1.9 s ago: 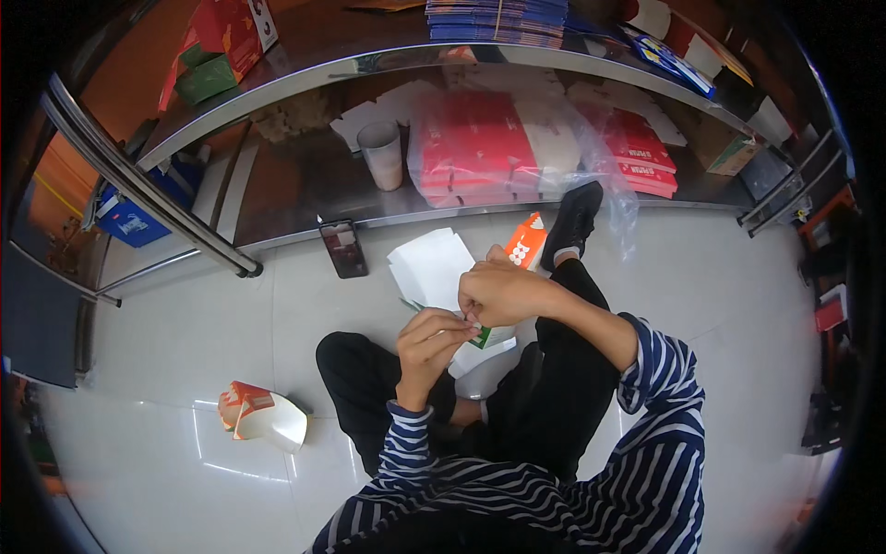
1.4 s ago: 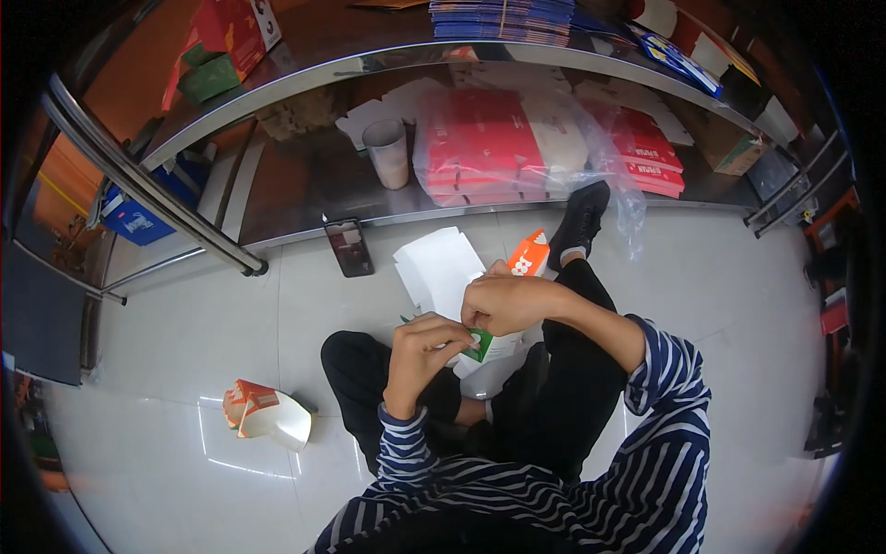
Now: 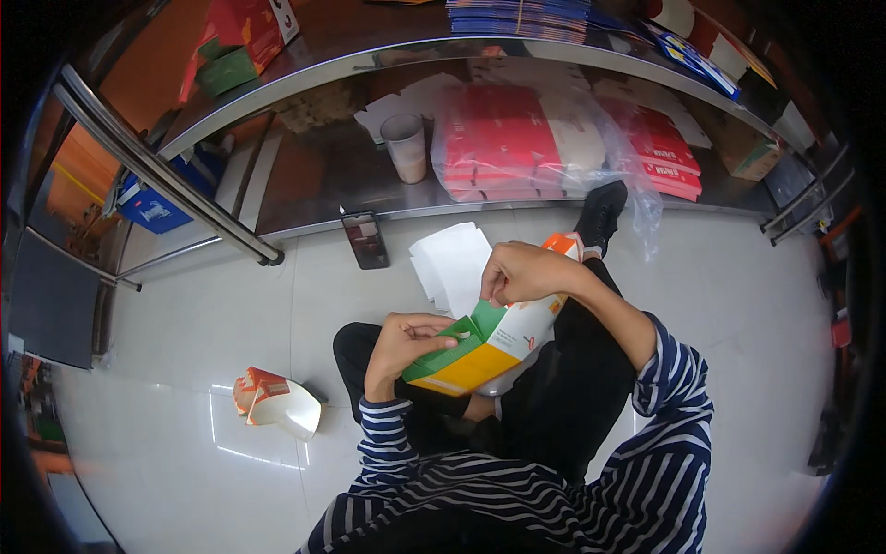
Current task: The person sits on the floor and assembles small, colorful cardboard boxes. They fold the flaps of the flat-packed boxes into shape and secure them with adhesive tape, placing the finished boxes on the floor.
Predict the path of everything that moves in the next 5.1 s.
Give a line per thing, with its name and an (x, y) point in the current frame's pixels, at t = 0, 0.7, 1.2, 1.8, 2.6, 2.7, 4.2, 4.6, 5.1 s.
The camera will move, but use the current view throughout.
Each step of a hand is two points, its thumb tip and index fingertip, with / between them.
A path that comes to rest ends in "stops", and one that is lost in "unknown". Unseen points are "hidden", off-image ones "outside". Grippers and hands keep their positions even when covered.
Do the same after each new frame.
colorful cardboard food box with white inside: (496, 337) (509, 289) (505, 277) (460, 257) (451, 244) (451, 244) (409, 233) (433, 286) (401, 301)
left hand: (454, 340)/(457, 325) (473, 339)/(476, 334) (472, 340)/(472, 335) (448, 320)/(448, 308) (430, 303)/(421, 287) (430, 304)/(421, 287) (410, 300)/(399, 284) (442, 298)/(420, 277) (456, 283)/(425, 264)
right hand: (502, 299)/(489, 295) (489, 317)/(484, 311) (478, 324)/(475, 308) (441, 311)/(437, 302) (417, 300)/(413, 292) (418, 300)/(413, 292) (405, 300)/(395, 293) (461, 283)/(464, 267) (453, 264)/(453, 254)

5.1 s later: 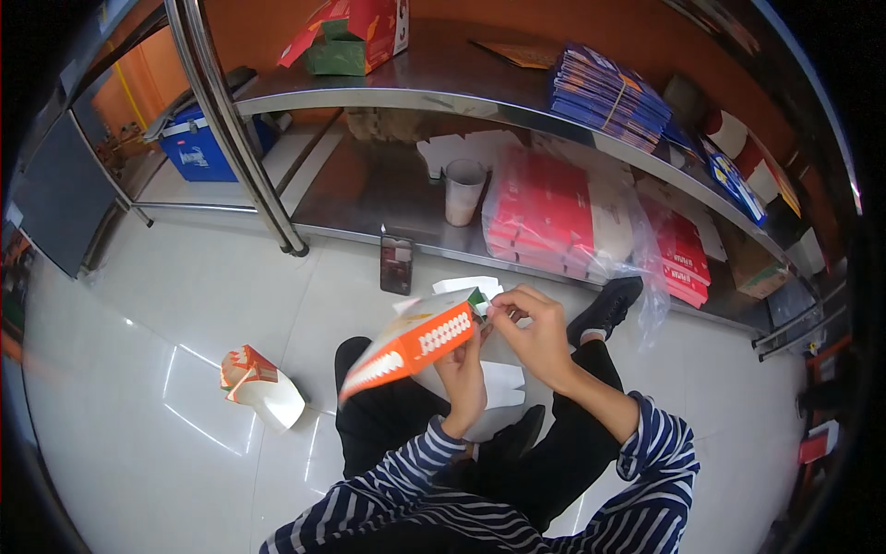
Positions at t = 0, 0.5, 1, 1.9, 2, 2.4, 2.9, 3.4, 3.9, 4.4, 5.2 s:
colorful cardboard food box with white inside: (429, 332) (424, 316) (450, 314) (431, 276) (423, 274) (466, 269) (444, 289) (432, 290) (420, 314) (428, 330) (424, 313)
left hand: (482, 330)/(457, 305) (470, 329)/(459, 307) (433, 303)/(430, 299) (476, 318)/(465, 292) (494, 328)/(484, 300) (479, 333)/(477, 327) (474, 322)/(475, 314) (489, 330)/(488, 314) (493, 328)/(479, 308) (496, 334)/(484, 311) (496, 335)/(485, 307)
right hand: (490, 314)/(490, 305) (488, 329)/(481, 316) (493, 346)/(488, 310) (485, 322)/(494, 307) (495, 308)/(500, 302) (504, 310)/(504, 308) (491, 315)/(494, 315) stops

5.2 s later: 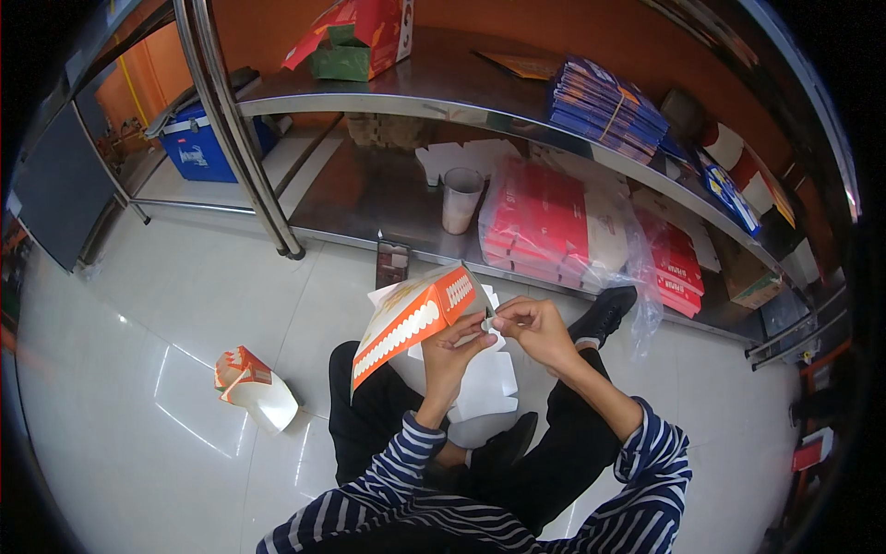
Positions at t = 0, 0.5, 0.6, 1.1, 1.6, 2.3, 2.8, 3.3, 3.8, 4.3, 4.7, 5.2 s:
colorful cardboard food box with white inside: (422, 319) (422, 314) (426, 323) (449, 296) (475, 317) (464, 312) (456, 316) (486, 289) (457, 329) (472, 343) (473, 309) (473, 305)
left hand: (494, 341)/(483, 313) (492, 335)/(478, 311) (493, 338)/(479, 315) (497, 331)/(497, 313) (509, 344)/(511, 333) (502, 349)/(504, 335) (499, 349)/(500, 332) (456, 381)/(459, 343) (440, 350)/(435, 327) (451, 342)/(446, 330) (449, 354)/(449, 345) (450, 352)/(450, 343)
right hand: (494, 322)/(493, 322) (496, 323)/(494, 320) (497, 325)/(495, 323) (506, 321)/(503, 321) (521, 340)/(518, 341) (512, 339)/(512, 341) (505, 341)/(505, 343) (510, 314)/(518, 320) (482, 337)/(482, 337) (477, 330)/(473, 320) (472, 353)/(463, 337) (469, 351)/(462, 338)

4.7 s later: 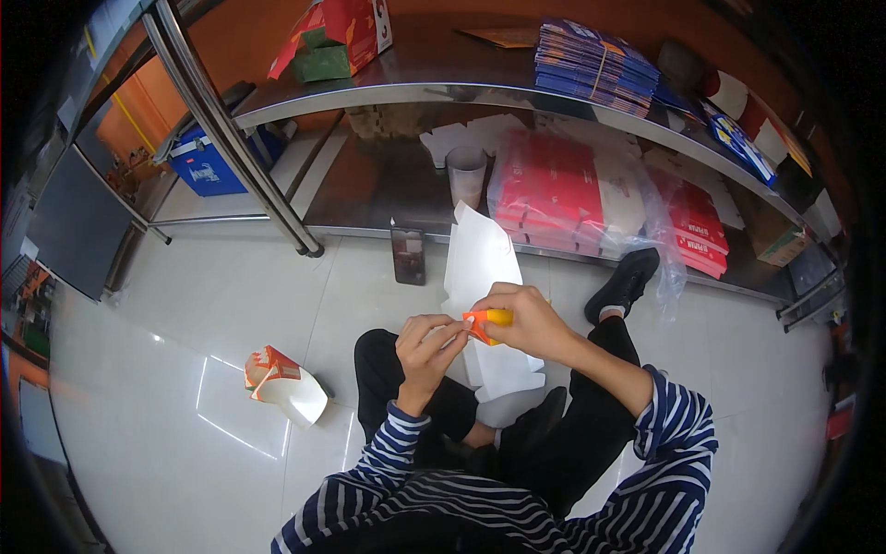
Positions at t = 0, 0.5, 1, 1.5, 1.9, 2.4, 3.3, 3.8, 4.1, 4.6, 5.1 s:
colorful cardboard food box with white inside: (483, 284) (482, 280) (478, 284) (472, 282) (470, 280) (469, 288) (475, 310) (469, 315) (456, 308) stops
left hand: (464, 332)/(461, 323) (464, 330)/(462, 320) (466, 335)/(464, 325) (466, 337)/(468, 326) (464, 339)/(464, 331) (464, 334)/(461, 325) (463, 346)/(454, 302) (469, 323)/(464, 322) (476, 323)/(470, 320) (493, 321)/(488, 320) (494, 327)/(491, 325)
right hand: (485, 328)/(476, 313) (481, 327)/(475, 314) (482, 333)/(476, 320) (482, 331)/(475, 321) (482, 335)/(473, 327) (490, 328)/(474, 320) (530, 304)/(525, 300) (507, 335)/(503, 320) (500, 340)/(496, 327) (512, 331)/(502, 330) (514, 337)/(507, 334)

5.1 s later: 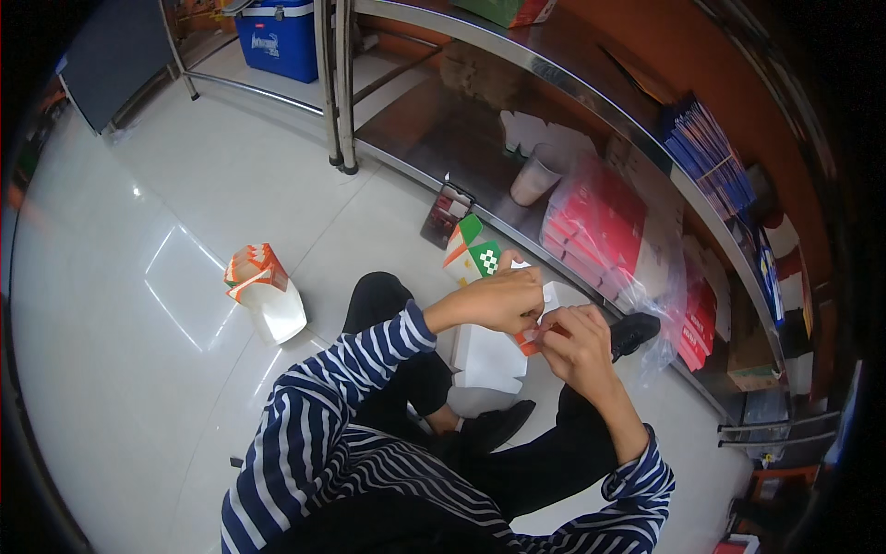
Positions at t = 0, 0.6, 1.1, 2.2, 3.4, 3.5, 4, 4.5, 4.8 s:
colorful cardboard food box with white inside: (507, 291) (518, 302) (517, 316) (503, 304) (497, 317) (496, 320) (505, 314) (510, 304) (563, 271)
left hand: (528, 326)/(524, 323) (491, 319)/(498, 309) (494, 338)/(501, 318) (454, 321)/(473, 327) (491, 274)/(495, 260) (495, 281)/(503, 265) (519, 286)/(521, 261) (498, 273)/(498, 269) (513, 306)/(517, 295)
right hand: (546, 345)/(545, 339) (503, 328)/(501, 318) (499, 328)/(506, 295) (545, 255)/(541, 251) (568, 285)/(579, 275) (549, 294)/(556, 281) (529, 301)/(525, 296) (533, 306)/(539, 298) (539, 318)/(545, 309)

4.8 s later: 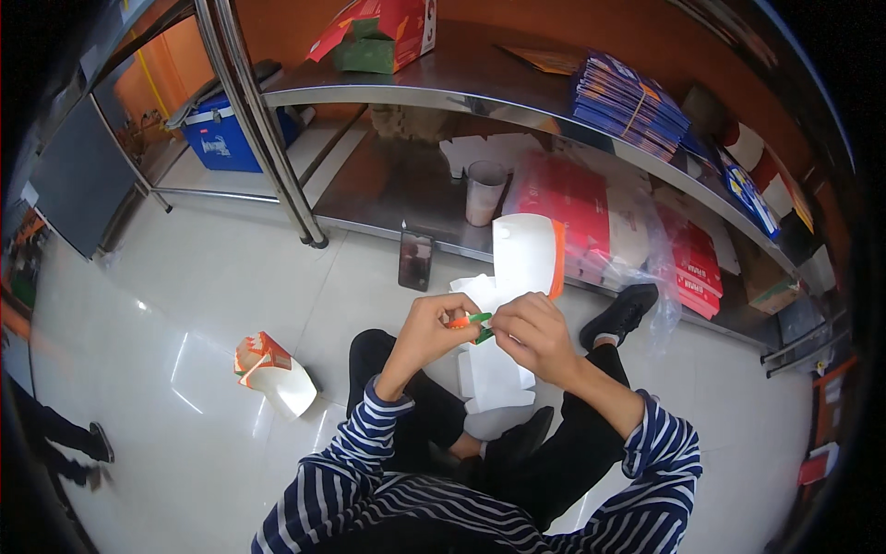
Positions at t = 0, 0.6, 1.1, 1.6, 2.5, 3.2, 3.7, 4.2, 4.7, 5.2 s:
colorful cardboard food box with white inside: (509, 281) (502, 280) (505, 288) (507, 289) (505, 302) (502, 300) (493, 306) (500, 317) (505, 315) (506, 304)
left hand: (474, 329)/(476, 317) (476, 346)/(486, 324) (477, 342)/(483, 319) (480, 351)/(488, 333) (490, 357)/(485, 336) (488, 356)/(489, 334) (475, 361)/(483, 343) (482, 372)/(491, 354) (483, 383)/(493, 362) (483, 380)/(489, 361)
right hand: (499, 333)/(499, 323) (504, 341)/(502, 334) (511, 336)/(505, 326) (504, 348)/(501, 336) (501, 342)/(498, 334) (504, 344)/(498, 334) (512, 358)/(508, 351) (506, 368)/(503, 360) stops

